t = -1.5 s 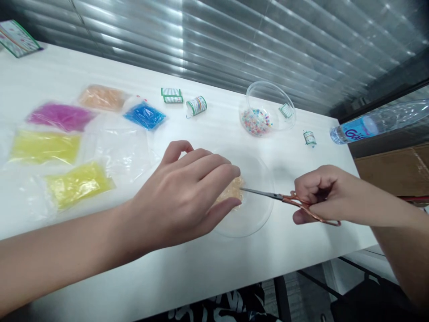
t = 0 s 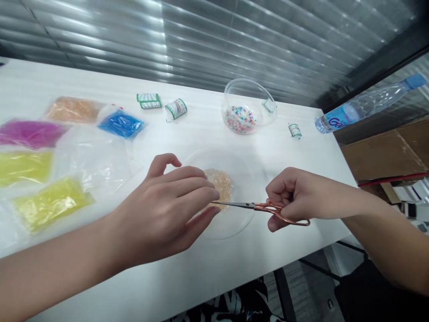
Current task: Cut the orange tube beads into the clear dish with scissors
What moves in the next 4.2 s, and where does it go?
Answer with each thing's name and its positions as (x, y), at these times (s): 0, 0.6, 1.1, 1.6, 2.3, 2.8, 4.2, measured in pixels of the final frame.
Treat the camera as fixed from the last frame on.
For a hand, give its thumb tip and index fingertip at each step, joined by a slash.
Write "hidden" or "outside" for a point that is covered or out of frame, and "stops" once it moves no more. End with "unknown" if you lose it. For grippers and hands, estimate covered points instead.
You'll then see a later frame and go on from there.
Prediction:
rose-gold handled scissors: (263, 207) (253, 175) (233, 173) (249, 176) (263, 193) (260, 194) (259, 194)
left hand: (213, 207)/(216, 203) (199, 189)/(202, 192) (191, 182)/(201, 178) (198, 183)/(198, 172) (202, 193)/(211, 188) (203, 195)/(210, 190) (206, 191)/(207, 191)
right hand: (272, 224)/(291, 214) (267, 183)/(295, 181) (248, 178)/(263, 176) (256, 191)/(279, 189) (269, 211)/(297, 204) (268, 213)/(293, 205) (268, 207)/(291, 205)

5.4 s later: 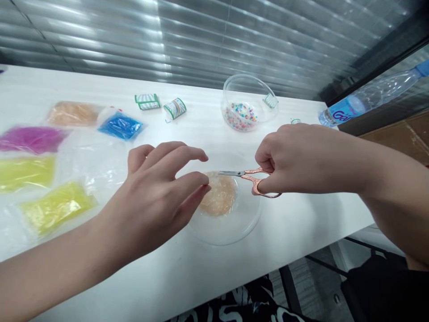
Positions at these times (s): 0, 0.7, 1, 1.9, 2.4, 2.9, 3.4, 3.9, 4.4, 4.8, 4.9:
rose-gold handled scissors: (249, 176) (249, 178) (262, 181) (266, 199) (266, 200) (264, 200) (267, 196) (251, 183) (235, 186) stops
left hand: (200, 183)/(203, 189) (203, 188)/(204, 188) (205, 186)/(204, 177) (207, 194)/(214, 190) (211, 197)/(214, 195) (210, 196)/(213, 193) (203, 192)/(210, 192) (191, 177)/(199, 167) (184, 170)/(201, 167) (182, 175)/(201, 169) (182, 175)/(201, 169)
right hand: (257, 189)/(286, 180) (258, 187)/(283, 184) (266, 199)/(294, 195) (271, 218)/(300, 205) (272, 221)/(300, 207) (271, 223)/(296, 213) (273, 215)/(303, 204) (267, 190)/(289, 191) (256, 184)/(271, 189) stops

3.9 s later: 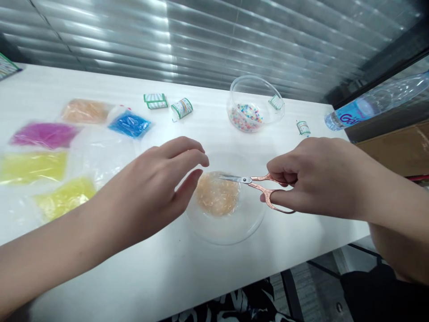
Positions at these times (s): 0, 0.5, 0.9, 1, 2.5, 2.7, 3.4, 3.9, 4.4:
rose-gold handled scissors: (256, 183) (240, 186) (239, 184) (241, 184) (282, 195) (273, 213) (259, 214) (255, 224) (257, 235)
left hand: (197, 176)/(206, 166) (191, 168)/(208, 166) (189, 173)/(208, 168) (189, 173)/(207, 168) (205, 181)/(210, 185) (212, 184)/(216, 191) (219, 183)/(226, 195) (222, 195)/(235, 205) (229, 204)/(237, 217)
right hand: (272, 191)/(295, 193) (261, 185)/(277, 190) (259, 184)/(276, 188) (261, 183)/(277, 188) (275, 216)/(307, 219) (261, 226)/(296, 237) (252, 230)/(289, 241) (242, 252)/(281, 250) (240, 272)/(283, 261)

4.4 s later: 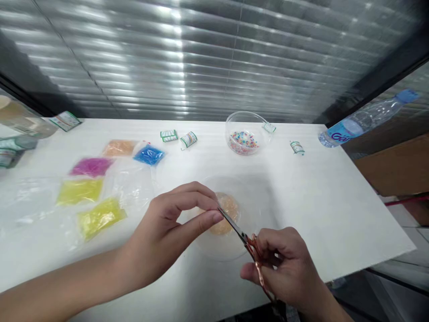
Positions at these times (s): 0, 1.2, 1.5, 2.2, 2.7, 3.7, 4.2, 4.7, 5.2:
rose-gold handled scissors: (249, 245) (245, 263) (254, 256) (259, 223) (262, 205) (260, 199) (259, 199) (252, 205) (254, 211)
left hand: (219, 215)/(224, 225) (216, 226)/(226, 230) (214, 224)/(222, 225) (201, 203)/(214, 184) (204, 213)/(208, 178) (205, 214)/(208, 181) (208, 215)/(207, 185) (208, 203)/(208, 195) (209, 207)/(212, 202)
right hand: (233, 278)/(272, 270) (235, 291)/(261, 295) (246, 276)/(277, 286) unknown

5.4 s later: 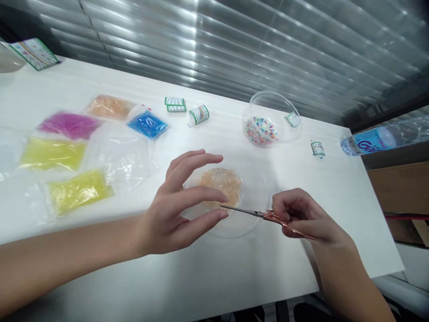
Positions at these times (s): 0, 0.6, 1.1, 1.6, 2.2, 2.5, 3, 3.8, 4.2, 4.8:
rose-gold handled scissors: (268, 216) (267, 218) (276, 209) (265, 212) (243, 208) (243, 206) (243, 206) (267, 188) (264, 190) (260, 192)
left hand: (220, 206)/(225, 202) (221, 208)/(225, 204) (214, 198)/(225, 199) (200, 189)/(209, 150) (196, 185)/(211, 152) (195, 186)/(210, 154) (198, 194)/(210, 154) (215, 201)/(207, 180) (215, 197)/(207, 187) (215, 205)/(209, 190)
right hand: (282, 234)/(291, 224) (286, 238)/(292, 228) (286, 222)/(302, 227) (286, 227)/(305, 232) (262, 217)/(286, 220) (261, 215)/(287, 218) (262, 215)/(285, 217) (283, 204)/(308, 202) (273, 202)/(303, 201) (275, 211)/(295, 201)

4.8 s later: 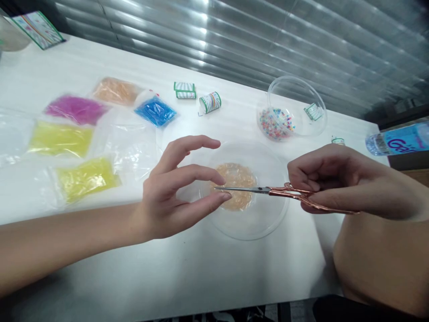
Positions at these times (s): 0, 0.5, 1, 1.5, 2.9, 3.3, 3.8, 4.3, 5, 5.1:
rose-gold handled scissors: (280, 191) (294, 192) (287, 197) (262, 208) (271, 205) (294, 204) (292, 200) (287, 199) (282, 199) (282, 200)
left hand: (229, 204)/(222, 186) (234, 238)/(229, 154) (233, 246)/(233, 158) (232, 254)/(237, 160) (233, 245)/(232, 172) (225, 213)/(224, 190) (225, 210)/(225, 190) (225, 212)/(225, 190) (226, 213)/(226, 195) (225, 213)/(227, 195)
right hand: (299, 215)/(324, 205) (314, 204)/(347, 207) (306, 219)/(340, 207) (290, 223)/(307, 227) (293, 221)/(315, 228) (317, 226)/(348, 214) (307, 222)/(347, 208) (303, 224)/(343, 208) (303, 230)/(337, 207) (301, 230)/(335, 205)

